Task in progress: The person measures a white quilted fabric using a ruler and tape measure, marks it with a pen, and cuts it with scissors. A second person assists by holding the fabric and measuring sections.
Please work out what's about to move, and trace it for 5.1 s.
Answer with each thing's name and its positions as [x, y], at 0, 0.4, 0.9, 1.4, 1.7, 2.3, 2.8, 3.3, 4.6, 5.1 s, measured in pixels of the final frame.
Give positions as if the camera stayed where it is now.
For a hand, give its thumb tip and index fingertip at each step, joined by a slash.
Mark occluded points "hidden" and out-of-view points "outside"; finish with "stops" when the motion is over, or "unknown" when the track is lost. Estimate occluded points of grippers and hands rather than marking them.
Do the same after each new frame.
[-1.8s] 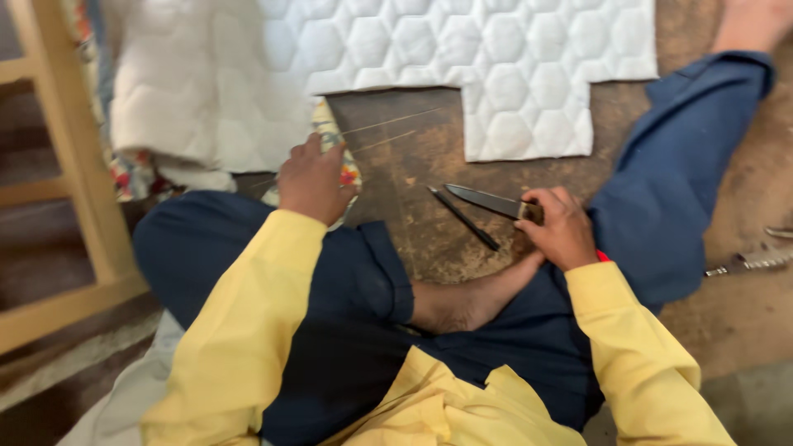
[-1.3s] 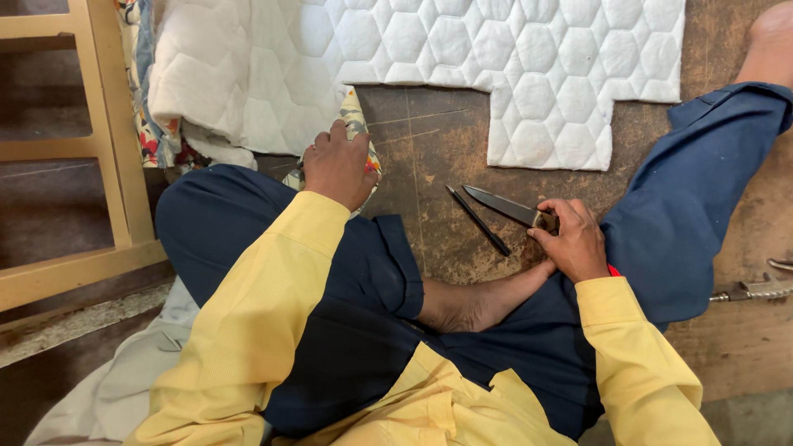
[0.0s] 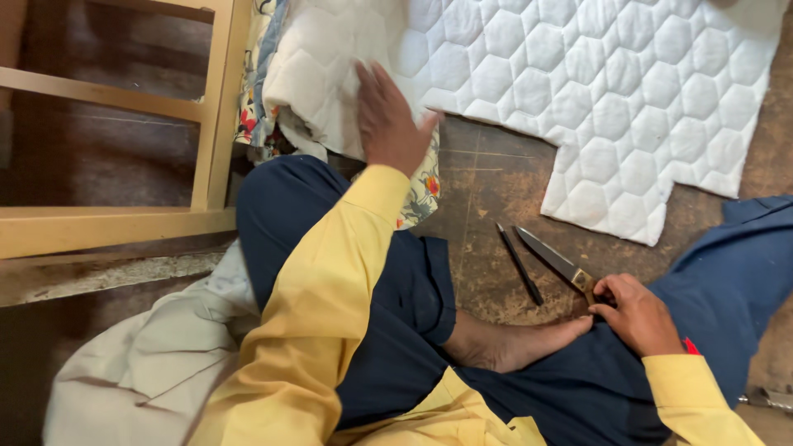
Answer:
left hand: [435, 116]/[372, 65] [447, 91]/[373, 46] [458, 113]/[404, 73] [443, 145]/[440, 101] [443, 143]/[445, 104] [443, 142]/[443, 109] [445, 146]/[441, 109] [445, 146]/[440, 110] [453, 149]/[448, 112] [453, 150]/[448, 113]
right hand: [592, 305]/[601, 291] [594, 306]/[604, 300] [614, 313]/[627, 309] [608, 300]/[620, 296] [609, 301]/[622, 297] [608, 299]/[622, 297] [608, 299]/[622, 296] [608, 298]/[622, 296] [615, 307]/[628, 306] [616, 308]/[628, 308]

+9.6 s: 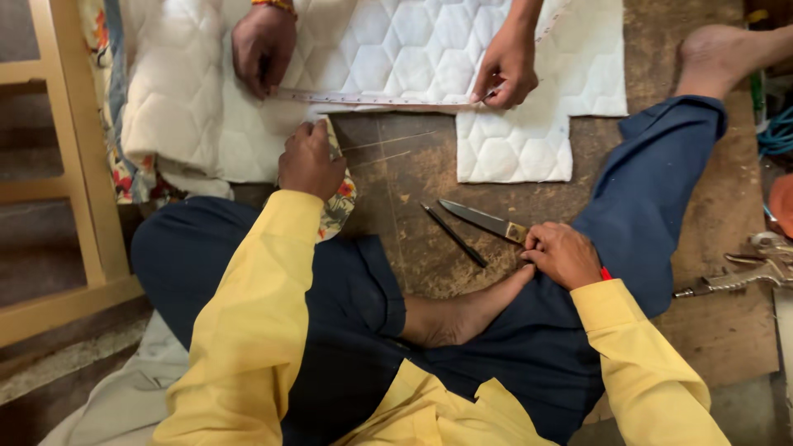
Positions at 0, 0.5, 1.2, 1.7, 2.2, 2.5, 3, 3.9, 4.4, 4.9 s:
brass-handled scissors: [503, 228] [503, 228] [500, 228] [503, 228] [497, 217] [499, 217] [496, 193] [434, 141] [410, 126] [395, 125]
white quilted fabric with floral backing: [347, 59] [347, 59] [347, 59] [347, 59] [347, 59] [347, 76] [322, 39] [300, 14] [305, 26] [309, 28]
left hand: [342, 161]/[324, 121] [336, 166]/[319, 127] [335, 164]/[318, 126] [339, 167]/[320, 129] [340, 168]/[323, 133] [338, 167]/[334, 132] [360, 183]/[338, 136] [355, 183]/[358, 151] [363, 183]/[366, 155] [375, 181]/[373, 159]
right hand: [525, 255]/[534, 248] [531, 257]/[537, 245] [539, 255]/[537, 244] [540, 255]/[538, 241] [531, 249]/[531, 233] [529, 246]/[528, 233] [518, 216]/[533, 210] [443, 149]/[463, 142] [414, 133]/[437, 120] [398, 137]/[423, 117]

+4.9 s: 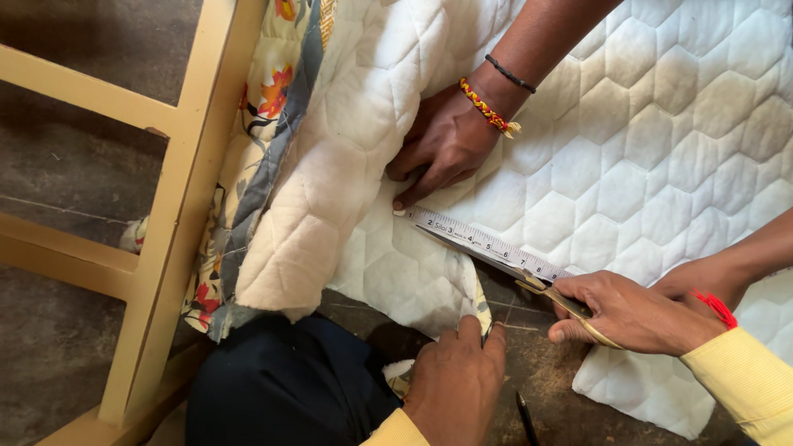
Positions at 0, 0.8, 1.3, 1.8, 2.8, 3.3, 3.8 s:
brass-handled scissors: [523, 276] [521, 276] [522, 277] [521, 276] [506, 271] [504, 269] [510, 272]
white quilted fabric with floral backing: [533, 186] [530, 190] [531, 189] [532, 187] [521, 178] [519, 173] [527, 181]
left hand: [488, 368]/[493, 330] [487, 370]/[494, 329] [483, 372]/[493, 327] [488, 368]/[496, 330] [498, 364]/[497, 345] [502, 367]/[499, 351] [487, 377]/[482, 360]
right hand: [544, 338]/[577, 315] [539, 334]/[571, 313] [540, 335]/[578, 314] [537, 338]/[573, 317] [516, 325]/[556, 307] [516, 318]/[540, 305] [523, 322]/[535, 312]

